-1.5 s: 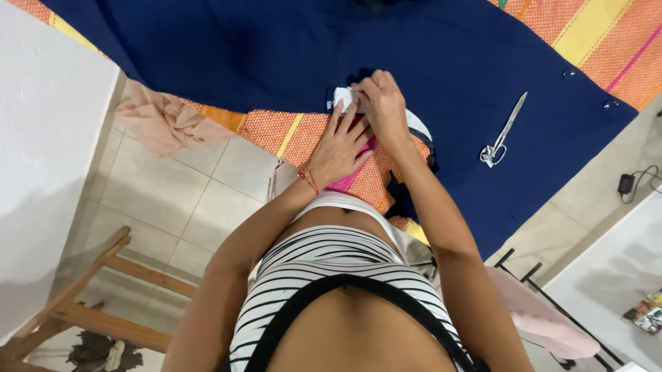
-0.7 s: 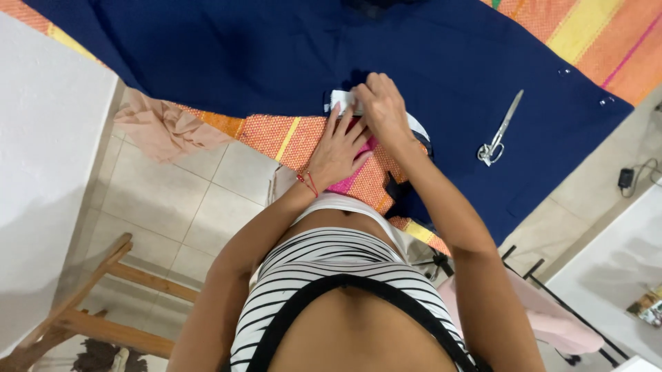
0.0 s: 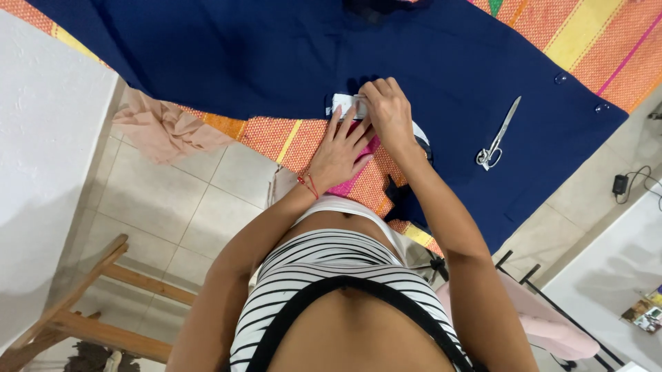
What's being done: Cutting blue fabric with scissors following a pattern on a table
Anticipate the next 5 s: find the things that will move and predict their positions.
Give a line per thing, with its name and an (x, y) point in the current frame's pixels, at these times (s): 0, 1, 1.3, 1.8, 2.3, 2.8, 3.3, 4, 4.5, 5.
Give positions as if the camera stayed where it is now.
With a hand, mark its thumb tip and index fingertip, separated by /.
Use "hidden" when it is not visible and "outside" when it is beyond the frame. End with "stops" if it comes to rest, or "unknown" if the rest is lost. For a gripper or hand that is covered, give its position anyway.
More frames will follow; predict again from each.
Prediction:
white curved pattern piece: (354, 105) (354, 105) (354, 105) (354, 105) (354, 105) (354, 105) (354, 105) (354, 105) (393, 118) (484, 162)
small white tailor's chalk: (358, 96) (366, 95) (378, 101) (406, 110) (418, 122) (425, 128) (435, 145) (422, 132) (461, 180) (498, 225)
left hand: (374, 155)/(377, 127) (377, 155)/(378, 125) (377, 155)/(384, 123) (390, 166)/(399, 126) (392, 166)/(403, 126) (393, 165)/(403, 126) (394, 164)/(404, 125) (388, 164)/(398, 124) (384, 124)/(396, 92) outside
right hand: (360, 95)/(362, 96) (371, 100)/(372, 101) (385, 105)/(384, 103) (408, 114)/(409, 110) (419, 126)/(420, 125) (426, 131)/(428, 130) (435, 149)/(437, 148) (422, 132)/(425, 134) (426, 142)/(433, 141) (500, 221)/(500, 224)

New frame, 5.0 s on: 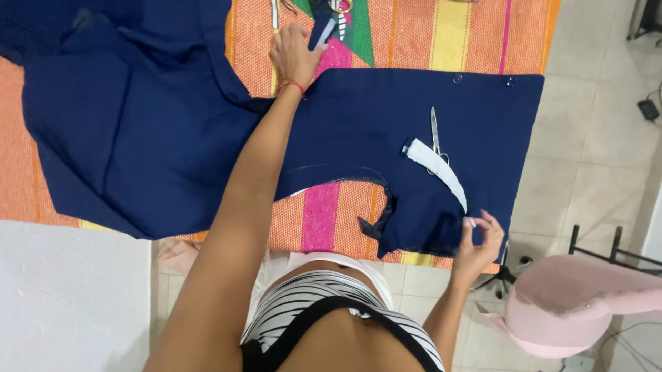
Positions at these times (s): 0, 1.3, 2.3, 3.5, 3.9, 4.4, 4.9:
narrow navy and white pattern strip: (322, 32) (263, 197) (262, 202) (268, 201) (268, 201) (266, 203) (262, 205)
left hand: (326, 45)/(307, 38) (256, 202)/(256, 207) (233, 209)/(228, 219) (244, 213)/(234, 216) (243, 213)/(233, 216) (230, 210)/(233, 214) (232, 216)/(225, 219)
right hand: (469, 217)/(471, 220) (272, 193)/(271, 179) (281, 185)/(291, 180) (282, 186)/(283, 186) (281, 184)/(283, 186) (280, 188)/(283, 185) (269, 190)/(272, 186)

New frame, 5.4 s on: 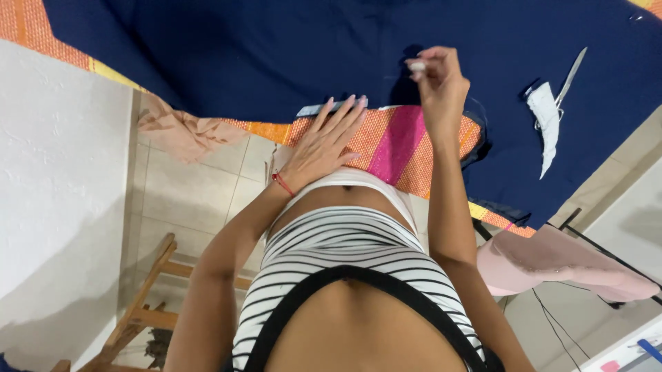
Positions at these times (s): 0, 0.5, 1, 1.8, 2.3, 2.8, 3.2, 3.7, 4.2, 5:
white curved pattern piece: (547, 122) (547, 122) (547, 122) (547, 122) (547, 122) (547, 122) (547, 122) (547, 122) (548, 121) outside
narrow navy and white pattern strip: (333, 106) (325, 109) (325, 109) (325, 109) (325, 109) (325, 109) (325, 109) (361, 136) outside hidden
small white tailor's chalk: (417, 66) (365, 80) (390, 77) (336, 94) (310, 103) (298, 118) (275, 163) (490, 131) hidden hidden
left hand: (358, 156)/(367, 110) (358, 152)/(361, 107) (356, 153)/(362, 107) (360, 155)/(357, 118) (360, 155)/(355, 128) (357, 150)/(356, 129) (361, 146)/(367, 118) (358, 147)/(365, 137) outside outside
right hand: (414, 71)/(421, 59) (368, 80)/(365, 79) (390, 74)/(391, 78) (344, 87)/(341, 87) (314, 104)/(321, 106) (316, 110)/(328, 99) (312, 128)/(313, 112) (489, 131)/(492, 134) (533, 129)/(545, 133) outside

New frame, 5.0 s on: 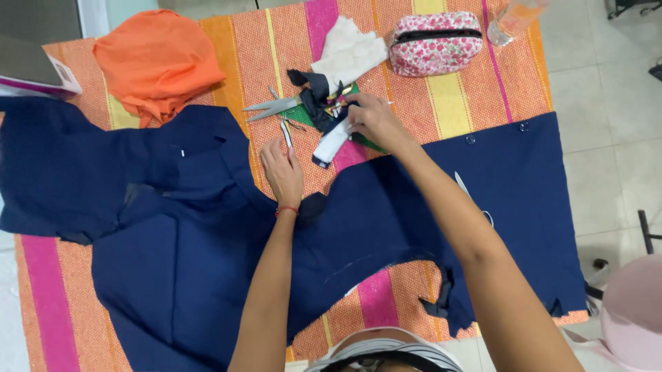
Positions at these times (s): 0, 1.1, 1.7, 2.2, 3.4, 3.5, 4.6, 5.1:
white curved pattern piece: (342, 133) (413, 108) (413, 108) (413, 108) (413, 108) (413, 108) hidden hidden
small white tailor's chalk: hidden (314, 88) (357, 109) (349, 95) (399, 114) (374, 128) hidden hidden
small silver scissors: (464, 190) (464, 190) (464, 190) (464, 190) (464, 190) (464, 190) (482, 243) (468, 291)
dark fabric scrap: (308, 82) (304, 79) (430, 93) (430, 93) (430, 93) (430, 93) hidden hidden
left hand: (292, 147)/(281, 135) (293, 148)/(285, 138) (293, 150)/(286, 140) (293, 149)/(284, 138) (301, 150)/(289, 134) (301, 150)/(290, 135) (393, 291)/(393, 269) (405, 287)/(399, 264)
right hand: (353, 131)/(356, 124) (312, 89)/(318, 86) (354, 110)/(360, 105) (343, 99)/(351, 96) (394, 111)/(397, 108) (373, 126)/(376, 123) (476, 253)/(481, 249) (485, 321)/(467, 288)

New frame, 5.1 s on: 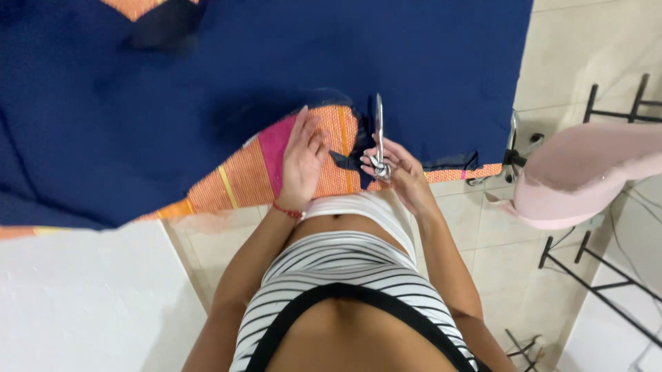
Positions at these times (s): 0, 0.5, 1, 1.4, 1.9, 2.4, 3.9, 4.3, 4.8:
small silver scissors: (380, 143) (383, 148) (380, 147) (375, 130) (376, 122) (374, 114) (373, 111) (375, 109) (431, 65)
left hand: (304, 134)/(304, 111) (319, 123)/(320, 102) (341, 97)/(346, 99) (344, 93)/(342, 97) (343, 93)/(342, 94) (344, 94)/(345, 94) (341, 91)/(342, 94) (340, 93)/(342, 94) (335, 93)/(341, 96)
right hand: (387, 171)/(377, 138) (389, 178)/(382, 145) (375, 165)/(371, 156) (370, 150)/(369, 141) (373, 146)/(375, 138) (372, 138)/(373, 130) (373, 133)/(386, 132) (374, 133)/(387, 130) (450, 99)/(434, 63)

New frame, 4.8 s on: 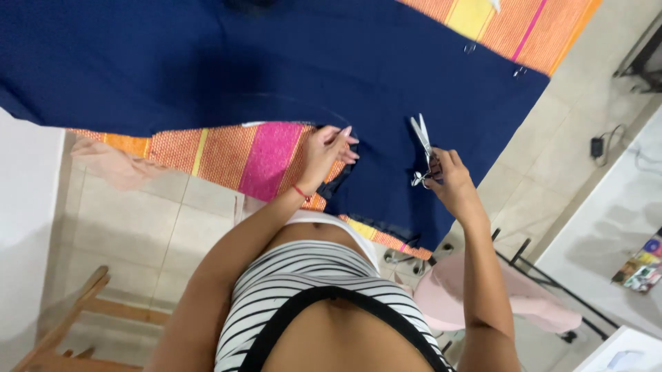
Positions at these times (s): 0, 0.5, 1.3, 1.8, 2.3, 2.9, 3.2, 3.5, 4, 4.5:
large gold-handled shears: hidden outside outside (408, 107) (387, 211) (377, 166) (375, 163) (376, 161) (373, 150) (375, 146)
right hand: (427, 184)/(429, 152) outside outside (395, 157)/(398, 131) (388, 234)/(376, 228) (379, 190)/(369, 190) (375, 189)/(375, 195) (379, 189)/(379, 191) (378, 174)/(379, 180) (388, 175)/(390, 175)

